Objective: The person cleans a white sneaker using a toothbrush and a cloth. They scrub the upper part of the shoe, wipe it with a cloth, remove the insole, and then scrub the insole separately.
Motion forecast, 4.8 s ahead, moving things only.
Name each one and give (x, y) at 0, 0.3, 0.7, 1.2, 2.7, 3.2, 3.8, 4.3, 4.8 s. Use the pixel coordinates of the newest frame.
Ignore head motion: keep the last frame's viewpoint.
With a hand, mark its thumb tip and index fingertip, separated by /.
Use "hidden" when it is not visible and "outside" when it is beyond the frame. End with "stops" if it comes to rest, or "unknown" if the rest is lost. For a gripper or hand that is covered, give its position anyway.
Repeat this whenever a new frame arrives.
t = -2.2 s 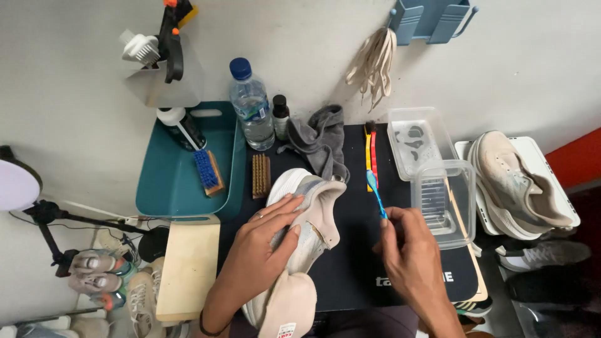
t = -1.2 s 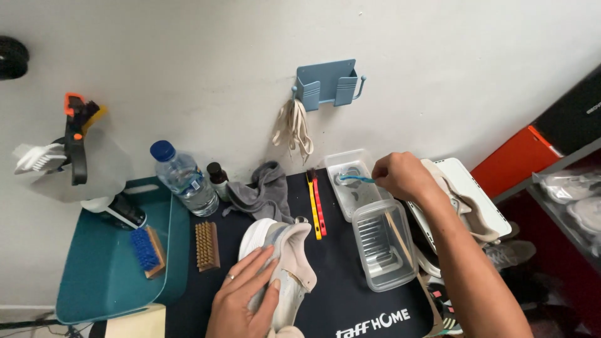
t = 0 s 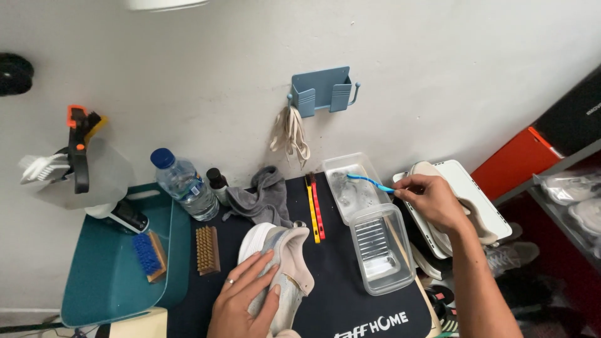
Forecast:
white and beige sneaker: (276, 289) (274, 291) (277, 293) (277, 291) (280, 298) (281, 298) (280, 300) (281, 305) (283, 308)
blue toothbrush: (382, 187) (392, 190) (396, 199) (400, 202) (402, 210) (404, 211) (443, 232) (405, 291) (408, 286)
left hand: (278, 286)/(279, 264) (277, 286)/(278, 263) (279, 287)/(280, 265) (279, 284)/(279, 265) (289, 293)/(284, 266) (292, 294)/(286, 266) (289, 294)/(284, 267) (291, 298)/(288, 270) (292, 299)/(289, 271)
right hand: (396, 192)/(394, 191) (404, 196)/(402, 194) (412, 208)/(410, 204) (416, 211)/(412, 207) (416, 218)/(413, 214) (417, 219)/(413, 215) (459, 248)/(453, 237) (421, 304)/(417, 296) (424, 295)/(419, 287)

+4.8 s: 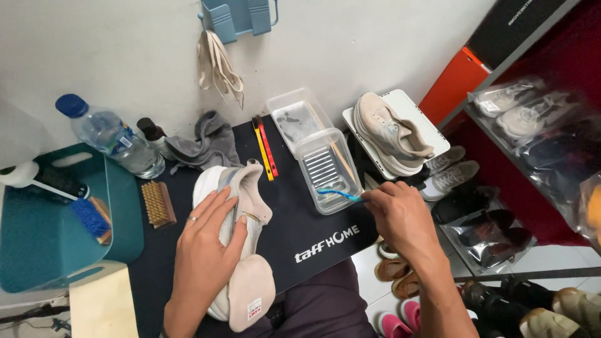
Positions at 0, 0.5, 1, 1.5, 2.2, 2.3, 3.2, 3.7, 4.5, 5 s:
white and beige sneaker: (235, 231) (232, 231) (228, 233) (226, 234) (217, 236) (219, 237) (208, 251) stops
blue toothbrush: (354, 198) (353, 197) (353, 199) (353, 195) (362, 195) (363, 195) (283, 240) (275, 240) (276, 231) (277, 238)
left hand: (242, 221)/(237, 199) (234, 220)/(232, 198) (231, 220)/(230, 198) (231, 226)/(229, 202) (233, 229)/(208, 193) (222, 230)/(206, 191) (219, 258)/(221, 218) stops
right hand: (368, 202)/(364, 197) (369, 199)/(364, 197) (367, 201)/(363, 200) (371, 203)/(368, 196) (375, 205)/(375, 198) (377, 205)/(375, 198) (297, 249)/(294, 237) (306, 250)/(275, 234) (307, 241)/(277, 224) (300, 245)/(275, 230)

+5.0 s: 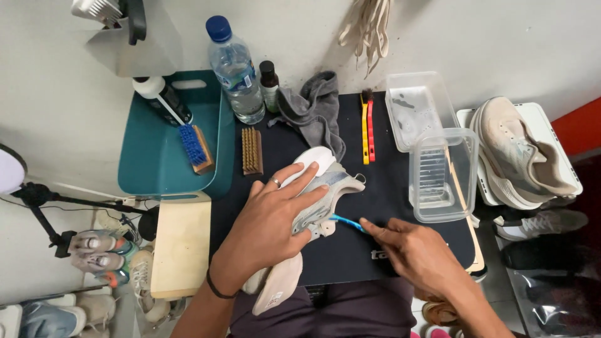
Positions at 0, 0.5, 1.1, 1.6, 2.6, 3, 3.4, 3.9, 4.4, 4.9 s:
blue toothbrush: (360, 227) (357, 241) (346, 253) (342, 243) (357, 226) (344, 232) (358, 215) (354, 223) (365, 211) (354, 228)
left hand: (306, 230)/(326, 190) (310, 231)/(328, 191) (326, 230)/(328, 195) (322, 223)/(329, 191) (322, 219)/(327, 193) (313, 216)/(324, 187) (312, 215)/(324, 188) (319, 219)/(329, 191) stops
right hand: (382, 243)/(361, 219) (378, 262)/(358, 233) (359, 283)/(353, 247) (355, 282)/(344, 241) (372, 251)/(349, 216) (372, 261)/(347, 229) (387, 247)/(360, 211) (382, 253)/(355, 220) (393, 246)/(365, 208) (385, 252)/(356, 223)

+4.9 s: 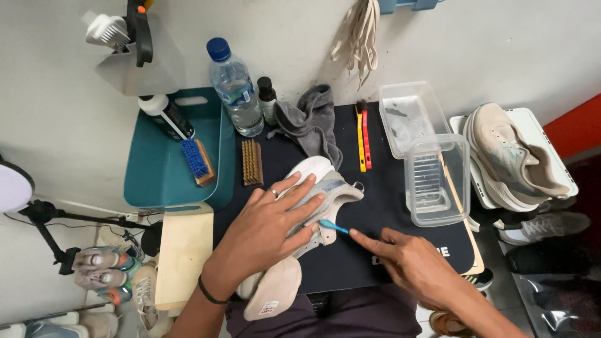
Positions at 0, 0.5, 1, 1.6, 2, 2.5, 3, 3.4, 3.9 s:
blue toothbrush: (351, 234) (365, 215) (352, 231) (354, 227) (354, 224) (362, 214) (357, 223) (357, 213) (354, 233)
right hand: (383, 256)/(353, 229) (395, 240)/(368, 211) (385, 249)/(350, 227) (383, 245)/(352, 221) (383, 242)/(353, 219) (393, 234)/(365, 207) (388, 241)/(355, 217) (389, 234)/(359, 209) (382, 248)/(352, 228)

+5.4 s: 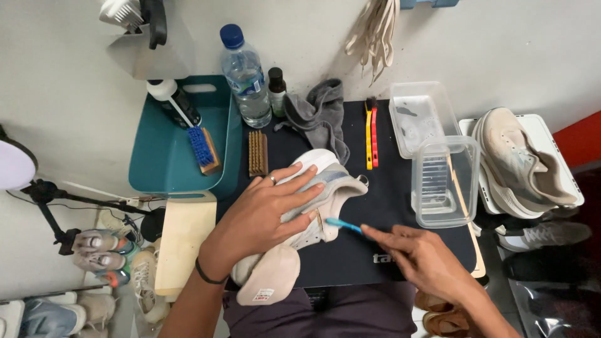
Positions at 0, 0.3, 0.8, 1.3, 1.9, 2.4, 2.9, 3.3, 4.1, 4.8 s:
blue toothbrush: (361, 230) (355, 222) (381, 230) (455, 223) (464, 221) (364, 230) (365, 227) (368, 217) (367, 218) (369, 224)
left hand: (312, 216)/(324, 189) (311, 217)/(323, 191) (310, 215)/(322, 187) (320, 224)/(332, 193) (319, 224)/(329, 192) (320, 226)/(328, 195) (320, 226)/(328, 195) (318, 225)/(327, 193) (311, 219)/(323, 191) (313, 220)/(323, 191)
right hand: (388, 248)/(363, 225) (382, 244)/(358, 217) (404, 257)/(385, 227) (472, 251)/(462, 224) (482, 256)/(473, 225) (389, 248)/(368, 226) (392, 248)/(369, 223) (391, 245)/(367, 219) (391, 241)/(370, 214) (393, 242)/(373, 218)

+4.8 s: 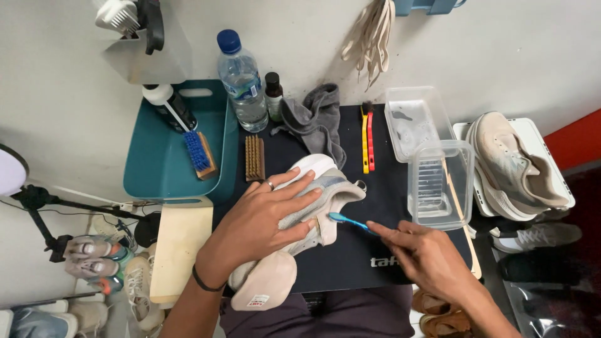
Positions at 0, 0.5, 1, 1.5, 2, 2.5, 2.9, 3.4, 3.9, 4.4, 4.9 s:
blue toothbrush: (366, 227) (357, 242) (365, 220) (354, 242) (368, 218) (355, 245) (355, 242) (366, 221) (360, 259) (359, 242) (354, 239)
right hand: (390, 245)/(370, 221) (383, 257)/(356, 238) (387, 240)/(371, 215) (380, 259)/(355, 235) (389, 239)/(375, 214) (378, 262)/(355, 240) (378, 260)/(355, 238) (388, 241)/(372, 217) (378, 267)/(356, 252) (384, 260)/(362, 235) (377, 258)/(355, 231)

